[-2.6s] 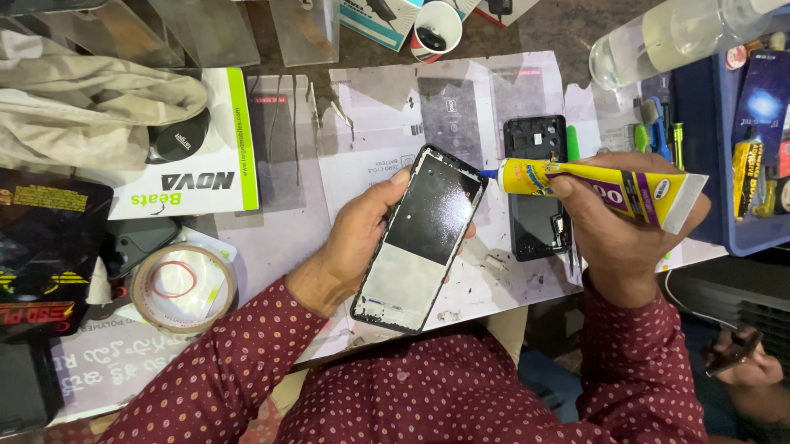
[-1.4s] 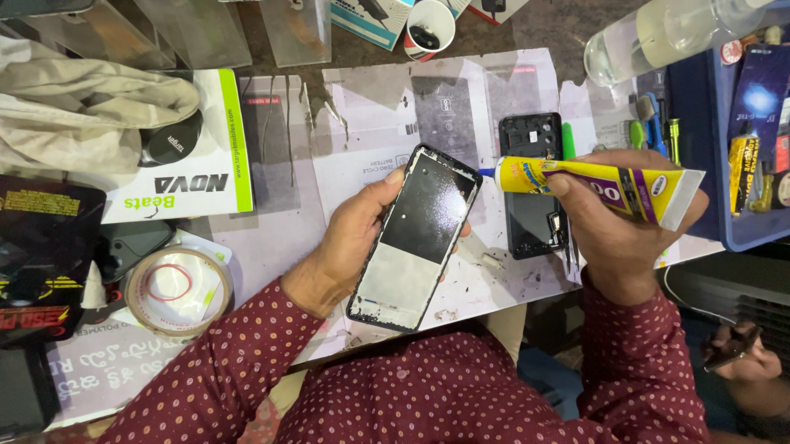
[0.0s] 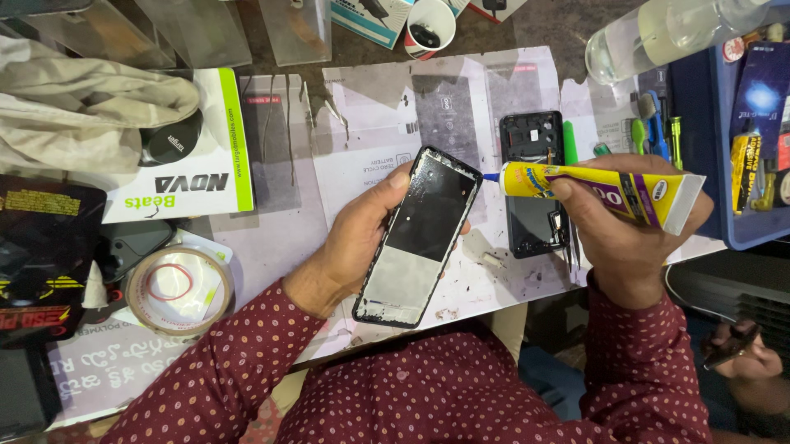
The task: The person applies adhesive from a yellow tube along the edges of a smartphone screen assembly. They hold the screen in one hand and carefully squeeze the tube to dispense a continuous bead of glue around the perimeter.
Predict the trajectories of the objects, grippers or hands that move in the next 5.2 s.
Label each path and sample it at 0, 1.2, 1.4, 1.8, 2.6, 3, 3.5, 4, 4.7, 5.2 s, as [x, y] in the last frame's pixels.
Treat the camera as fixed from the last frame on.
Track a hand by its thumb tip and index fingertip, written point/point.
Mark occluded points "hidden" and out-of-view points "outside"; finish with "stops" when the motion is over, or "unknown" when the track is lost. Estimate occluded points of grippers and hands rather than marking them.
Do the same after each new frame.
yellow adhesive tube: [597, 191] [599, 198] [618, 214] [609, 205] [604, 205] [605, 206] [600, 207] [596, 211] [592, 215] [586, 221]
right hand: [557, 179]/[589, 169] [561, 186]/[599, 171] [573, 194]/[657, 181] [570, 189]/[633, 176] [567, 190]/[638, 174] [566, 192]/[627, 176] [559, 191]/[592, 182] [554, 191]/[592, 183] [548, 195]/[582, 187] [544, 205]/[584, 194]

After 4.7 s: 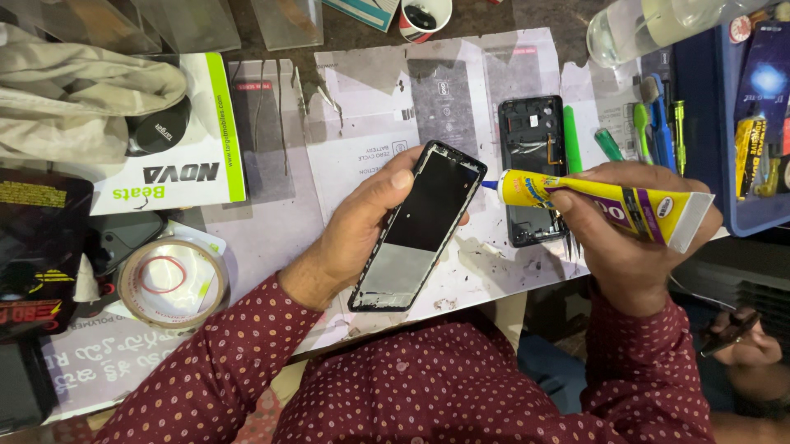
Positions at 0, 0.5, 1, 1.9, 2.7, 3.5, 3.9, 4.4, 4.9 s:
right hand: [555, 183]/[591, 174] [550, 193]/[593, 181] [551, 195]/[606, 175] [558, 184]/[642, 163] [545, 201]/[588, 182] [552, 184]/[591, 176] [559, 179]/[607, 166] [558, 189]/[605, 171] [551, 198]/[629, 172]

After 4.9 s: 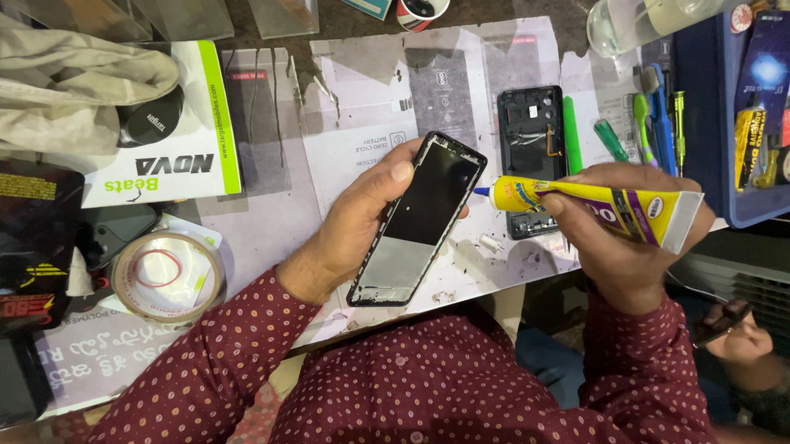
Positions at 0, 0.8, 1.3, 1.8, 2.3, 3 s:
yellow adhesive tube: [592, 206] [590, 209] [591, 207] [579, 216] [587, 211] [591, 209]
right hand: [550, 191]/[630, 165] [548, 197]/[587, 180] [549, 191]/[586, 173] [537, 200]/[564, 195] [544, 195]/[571, 183] [548, 195]/[592, 177]

